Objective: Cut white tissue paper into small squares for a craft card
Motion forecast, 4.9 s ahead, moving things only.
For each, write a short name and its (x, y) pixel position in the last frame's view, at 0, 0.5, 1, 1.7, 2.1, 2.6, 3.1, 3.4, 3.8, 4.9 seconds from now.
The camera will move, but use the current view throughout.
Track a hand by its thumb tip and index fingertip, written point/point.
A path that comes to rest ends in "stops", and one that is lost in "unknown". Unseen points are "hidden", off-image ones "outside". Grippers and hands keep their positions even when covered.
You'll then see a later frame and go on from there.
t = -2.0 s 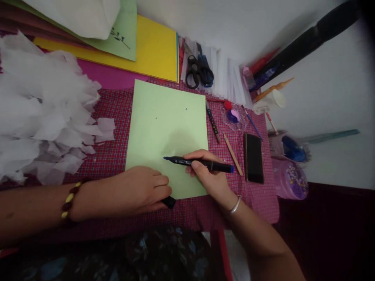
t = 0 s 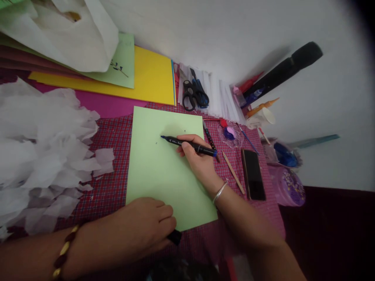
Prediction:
black marker with blue tip: (189, 146) (189, 146) (190, 147) (191, 146) (225, 151) (213, 169) (191, 190) stops
left hand: (170, 241)/(167, 239) (168, 241)/(167, 236) (171, 242)/(168, 238) (170, 242)/(167, 237) (169, 238)/(165, 235) (171, 236)/(166, 231) (170, 235)/(165, 231) stops
right hand: (183, 143)/(178, 140) (182, 143)/(178, 140) (183, 144)/(179, 142) (186, 141)/(182, 139) (218, 154)/(220, 145) (211, 164)/(204, 163) (185, 191)/(177, 187) stops

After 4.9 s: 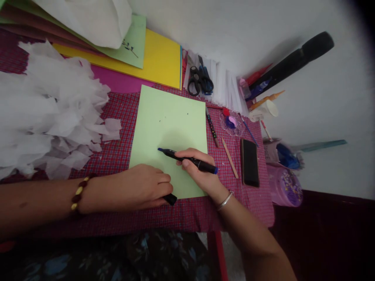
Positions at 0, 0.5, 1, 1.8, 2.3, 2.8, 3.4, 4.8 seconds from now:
black marker with blue tip: (188, 160) (219, 143) (218, 145) (215, 136) (212, 133) (201, 145) (198, 148) (204, 146)
right hand: (181, 160)/(175, 157) (217, 140)/(211, 136) (213, 140)/(209, 138) (209, 134)/(210, 130) (207, 132)/(208, 127) (195, 144)/(194, 140) (191, 147)/(190, 144) (203, 144)/(196, 141)

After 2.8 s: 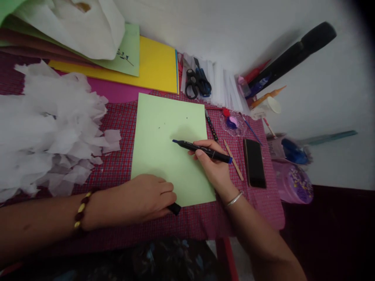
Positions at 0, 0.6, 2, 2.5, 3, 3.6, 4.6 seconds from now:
black marker with blue tip: (202, 151) (199, 154) (205, 152) (208, 163) (203, 167) (209, 165) (220, 145)
black marker cap: (175, 208) (175, 209) (175, 208) hidden hidden hidden (172, 223)
left hand: (171, 208)/(165, 207) (172, 207)/(165, 207) (168, 209)/(164, 207) (162, 223)/(164, 222) (164, 229)/(169, 220) (164, 228)/(171, 219) (167, 221)/(166, 218)
right hand: (196, 150)/(195, 146) (192, 154)/(191, 150) (204, 150)/(197, 147) (201, 162)/(201, 161) (197, 167)/(198, 166) (203, 164)/(204, 164) (218, 146)/(212, 136)

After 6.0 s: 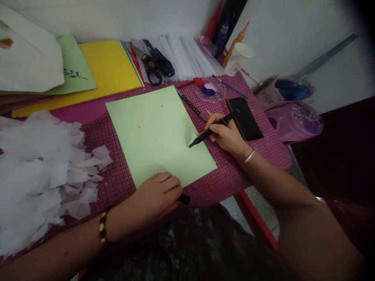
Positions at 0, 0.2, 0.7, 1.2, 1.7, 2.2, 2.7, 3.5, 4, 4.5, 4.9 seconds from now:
black marker with blue tip: (213, 130) (216, 130) (199, 125) (171, 109) (198, 124) (211, 133) (216, 137) (204, 132) (222, 135) (216, 133) (211, 137)
right hand: (207, 125)/(208, 130) (209, 127)/(209, 132) (197, 127)/(193, 122) (165, 108)/(165, 107) (193, 121)/(191, 123) (207, 131)/(203, 133) (212, 133)/(208, 135) (198, 130)/(197, 133) (216, 133)/(214, 138) (206, 134)/(205, 134) (202, 141)/(202, 138)

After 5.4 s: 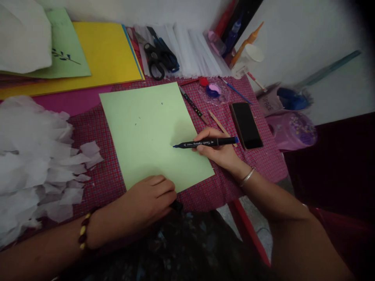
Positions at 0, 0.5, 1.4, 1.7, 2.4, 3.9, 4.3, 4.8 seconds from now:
black marker with blue tip: (206, 144) (205, 143) (205, 143) (205, 143) (206, 143) (195, 162) (189, 165) (166, 105)
black marker cap: (177, 205) (178, 206) (177, 205) (177, 205) (178, 206) (161, 170) (159, 174) (125, 79)
left hand: (173, 205)/(177, 203) (172, 206)/(173, 204) (172, 204)/(175, 203) (173, 204)/(177, 202) (172, 204)/(176, 203) (163, 178)/(163, 181) (164, 179)/(161, 183) (160, 171)/(165, 163)
right hand: (195, 147)/(197, 143) (195, 147)/(196, 144) (195, 147)/(197, 143) (194, 147)/(196, 143) (196, 147)/(196, 143) (186, 165)/(186, 163) (182, 168)/(183, 164) (158, 113)/(149, 99)

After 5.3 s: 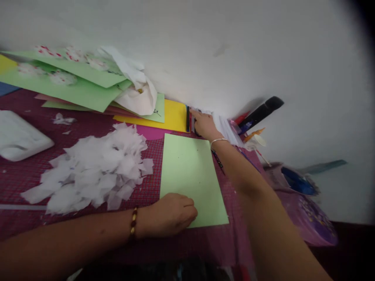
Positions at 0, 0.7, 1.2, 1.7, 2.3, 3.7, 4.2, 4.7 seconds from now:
black marker with blue tip: (188, 123) (160, 114) stops
black marker cap: (188, 110) (165, 103) stops
large crumpled white tissue sheet: (136, 87) (136, 87) (136, 87) (138, 91) (141, 95) (137, 94) (137, 93) (141, 93)
small piece of white tissue: hidden hidden hidden hidden (165, 101) (174, 101) (166, 104) hidden
left hand: (192, 216)/(187, 222) (193, 224)/(187, 229) (184, 133)/(184, 138) unknown
right hand: (198, 121)/(190, 111) (234, 190)/(228, 185) (193, 162)/(185, 160) (173, 130)/(168, 128) (169, 98)/(167, 97) (180, 100)/(182, 91) (167, 109)/(168, 107) unknown

